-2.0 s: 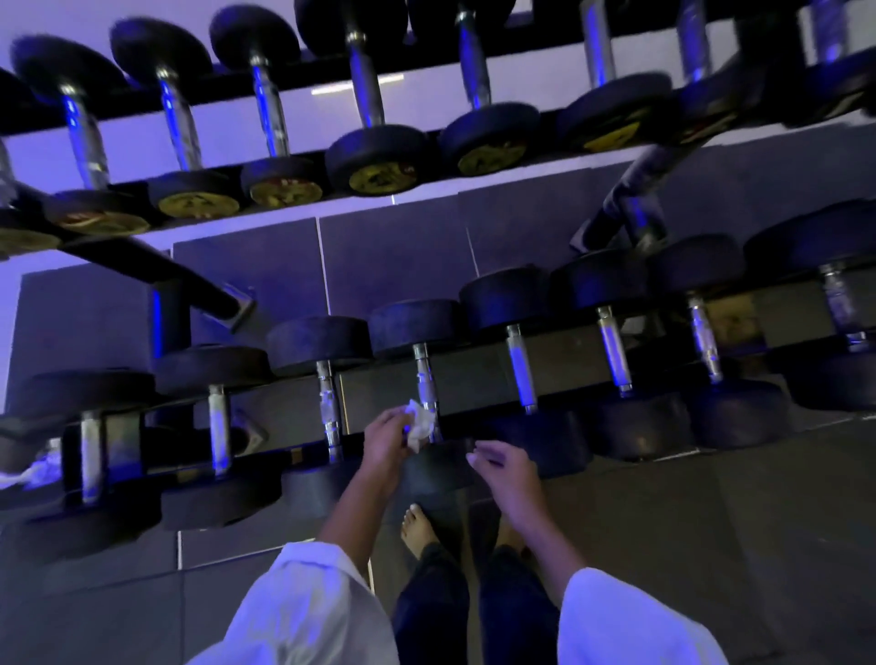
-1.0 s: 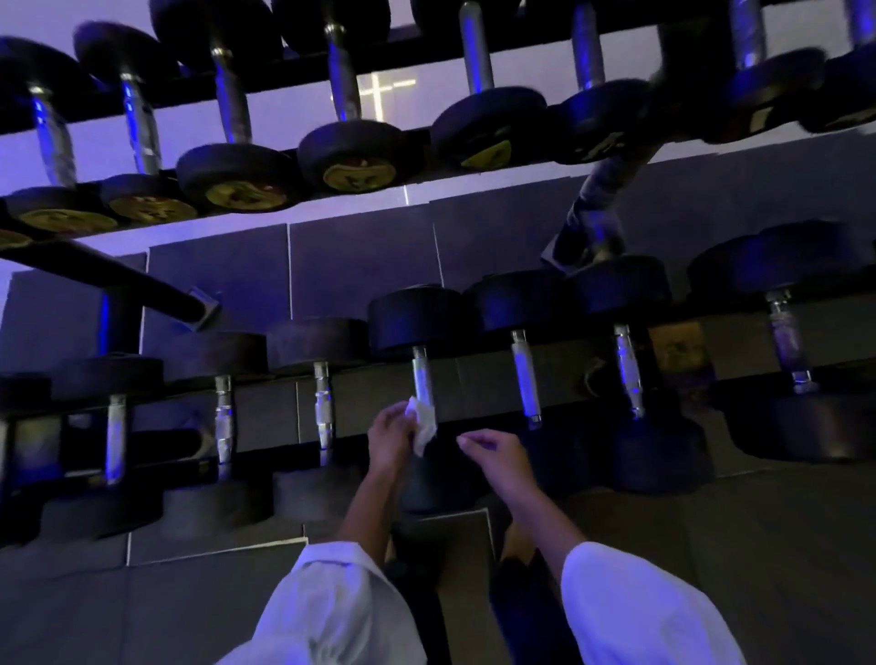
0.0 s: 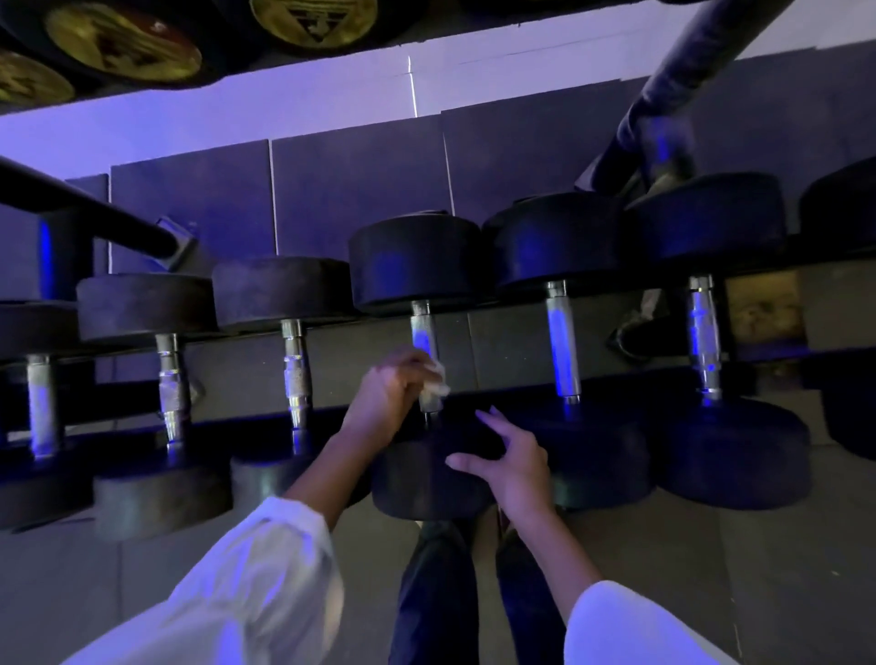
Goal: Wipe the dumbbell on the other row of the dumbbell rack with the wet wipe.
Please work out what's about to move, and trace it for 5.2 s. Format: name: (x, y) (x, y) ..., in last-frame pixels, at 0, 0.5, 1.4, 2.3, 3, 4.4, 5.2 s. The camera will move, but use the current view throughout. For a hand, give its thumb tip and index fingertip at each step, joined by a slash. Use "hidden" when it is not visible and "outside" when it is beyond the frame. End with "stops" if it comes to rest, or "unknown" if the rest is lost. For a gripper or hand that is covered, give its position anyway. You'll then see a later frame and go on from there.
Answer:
white wet wipe: (433, 387) (407, 340) (407, 346) (418, 383) hidden (412, 401) (464, 411)
left hand: (431, 379)/(442, 381) (410, 350)/(408, 343) (408, 330)/(411, 333) (412, 383)/(418, 369) (437, 335)/(445, 335) (415, 408)/(417, 394) (461, 398)/(477, 390)

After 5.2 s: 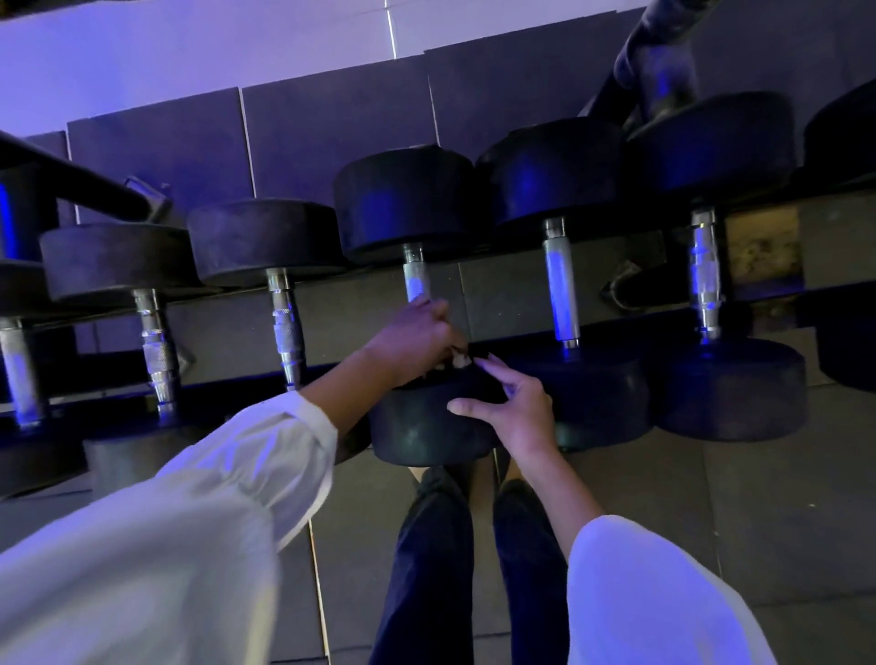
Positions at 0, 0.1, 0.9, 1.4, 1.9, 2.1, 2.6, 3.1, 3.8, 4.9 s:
white wet wipe: (460, 359) (460, 359) (416, 269) (402, 270) (396, 275) (398, 273) (406, 365) (465, 383) (578, 260) (543, 326)
left hand: (456, 345)/(473, 337) (455, 349)/(468, 339) (408, 279)/(405, 264) (394, 275)/(389, 264) (398, 294)/(400, 276) (398, 283)/(396, 279) (403, 361)/(405, 350) (467, 382)/(471, 375) (569, 269)/(576, 250) (539, 340)/(547, 322)
right hand: (446, 406)/(472, 355) (445, 407)/(471, 356) (447, 405)/(471, 354) (449, 405)/(472, 354) (448, 406)/(472, 355) (450, 407)/(472, 355) (457, 425)/(466, 405) (573, 425)/(570, 405) (620, 373)/(628, 338) (608, 384)/(624, 337)

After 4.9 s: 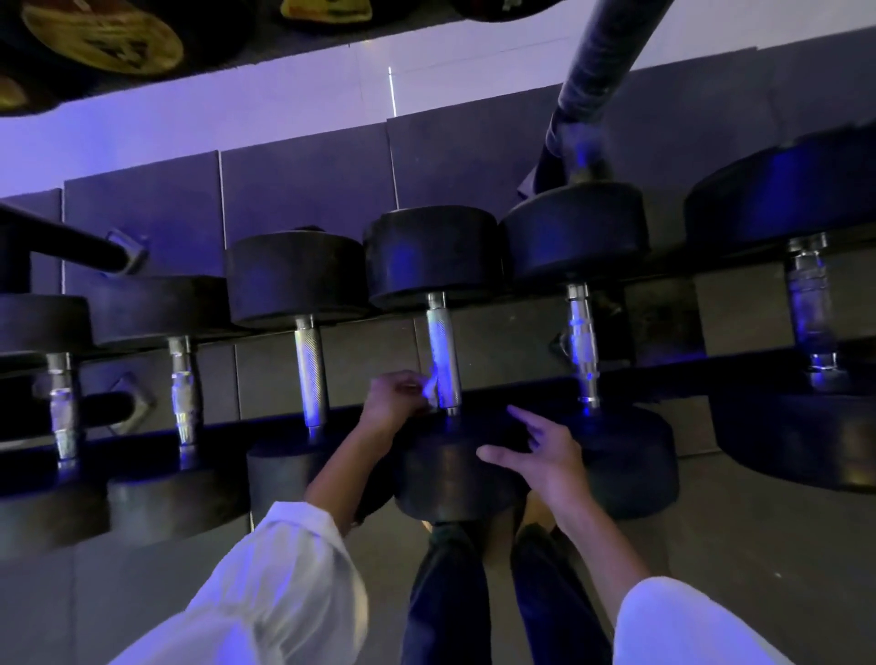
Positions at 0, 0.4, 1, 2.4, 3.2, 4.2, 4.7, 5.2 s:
white wet wipe: (431, 391) (428, 366) (429, 333) (429, 371) (430, 380) (474, 410) (437, 346) (416, 316)
left hand: (429, 404)/(433, 388) (417, 339)/(430, 370) (425, 329)/(430, 322) (425, 377)/(430, 362) (435, 372)/(451, 375) (453, 409)/(470, 409) (422, 350)/(438, 337) (422, 331)/(413, 316)
right hand: (475, 455)/(506, 404) (478, 453)/(507, 403) (477, 453)/(508, 402) (442, 462)/(523, 409) stops

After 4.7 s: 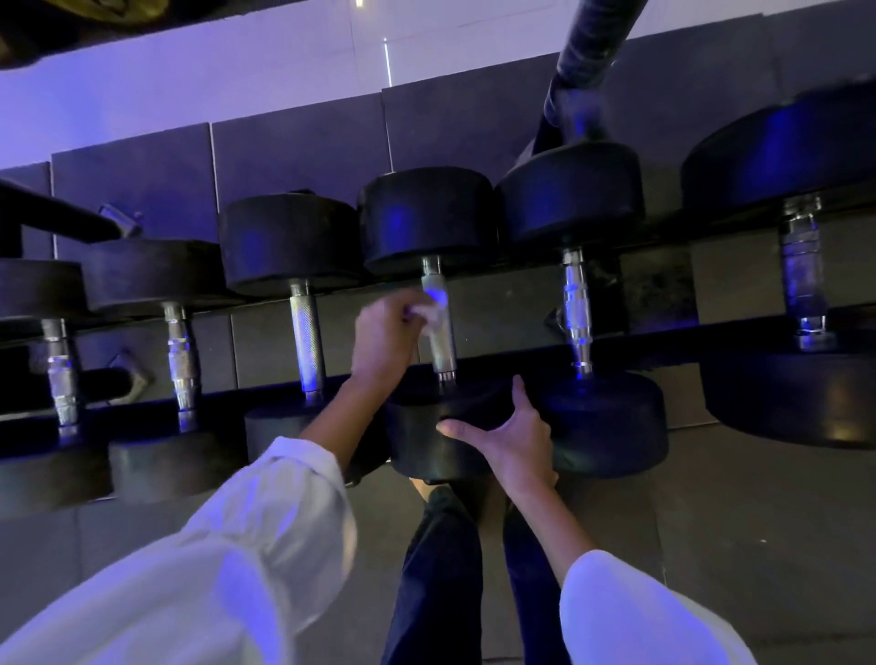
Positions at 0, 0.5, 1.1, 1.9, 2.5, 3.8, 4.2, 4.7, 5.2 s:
white wet wipe: (431, 310) (411, 282) (437, 272) (415, 279) (439, 298) (579, 298) (588, 275) (580, 294) (605, 334)
left hand: (416, 314)/(432, 301) (417, 297)/(408, 281) (436, 290)/(443, 279) (416, 291)/(417, 281) (426, 306)/(435, 293) (569, 316)/(572, 302) (573, 286)/(580, 277) (568, 298)/(570, 286) (566, 301)/(600, 309)
right hand: (436, 421)/(518, 374) (436, 421)/(518, 369) (438, 420)/(519, 369) (437, 422)/(519, 372) (440, 419)/(520, 370) (582, 430)/(648, 378) (595, 429)/(636, 381) (604, 430)/(648, 374) (609, 424)/(650, 367)

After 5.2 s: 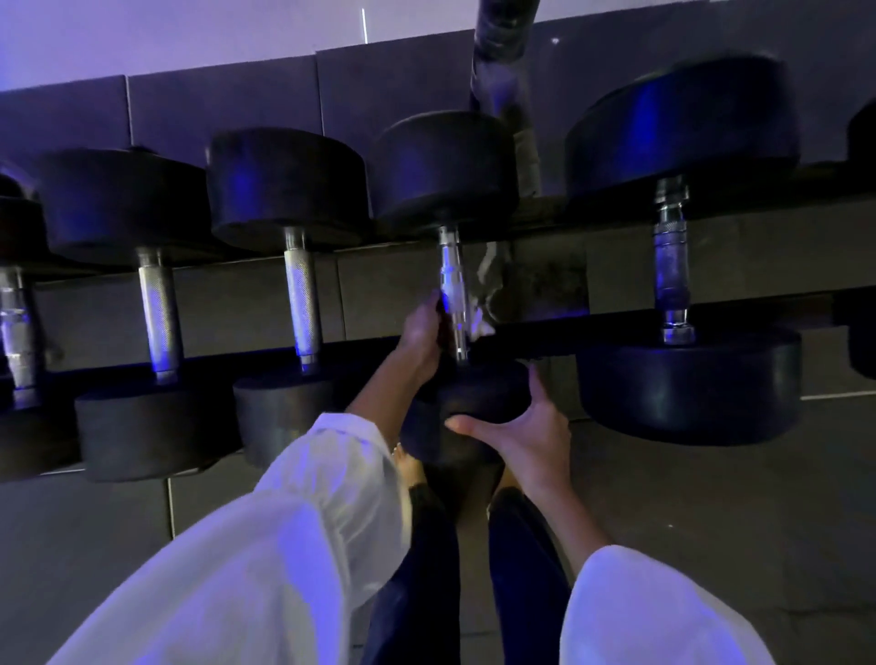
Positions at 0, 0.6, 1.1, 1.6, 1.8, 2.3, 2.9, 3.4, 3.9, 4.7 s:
white wet wipe: (476, 322) (435, 269) (456, 252) (470, 292) (466, 265) (457, 316) (444, 341) (493, 354) (478, 343) (437, 250)
left hand: (440, 285)/(470, 296) (427, 268)/(427, 258) (466, 298)/(465, 289) (468, 336)/(465, 331) (470, 307)/(470, 299) (446, 335)/(459, 328) (439, 351)/(440, 341) (490, 337)/(490, 338) (468, 350)/(479, 352) (433, 251)/(434, 246)

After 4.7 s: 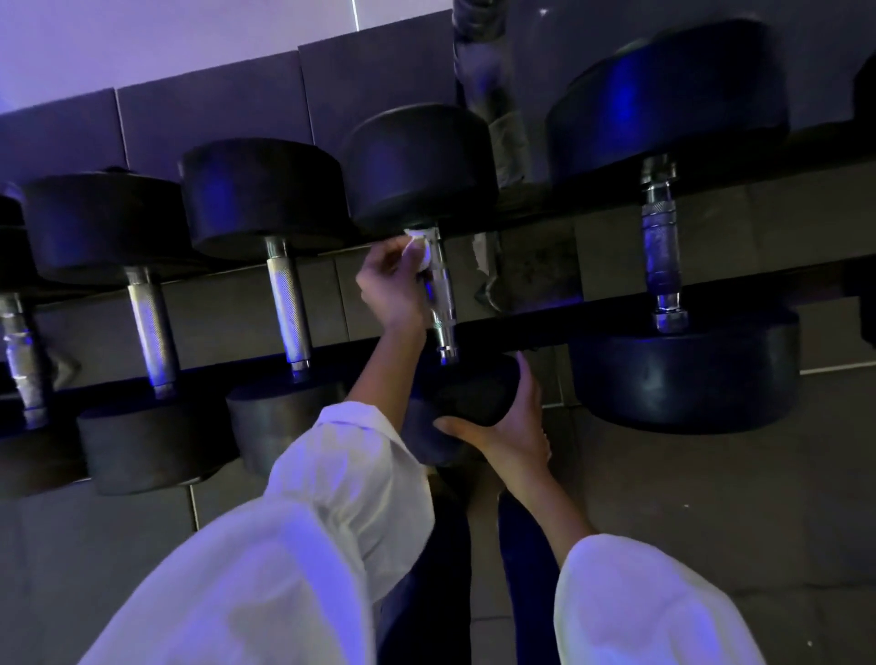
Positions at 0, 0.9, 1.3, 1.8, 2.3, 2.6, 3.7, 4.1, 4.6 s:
white wet wipe: (419, 248) (416, 244) (410, 252) (406, 296) (446, 382) (610, 398) (689, 245) (678, 270) (642, 249)
left hand: (416, 250)/(415, 245) (415, 247)/(413, 245) (417, 260)/(415, 252) (404, 296)/(403, 288) (432, 353)/(437, 364) (590, 381)/(609, 387) (684, 240)/(688, 232) (673, 266)/(673, 253) (630, 260)/(646, 242)
right hand: (437, 422)/(514, 348) (434, 425)/(511, 347) (435, 426)/(511, 348) (435, 423)/(515, 352) (564, 463)/(540, 454) (753, 482)/(728, 480) (729, 357)/(749, 325) (737, 352)/(765, 309) (742, 353)/(776, 307)

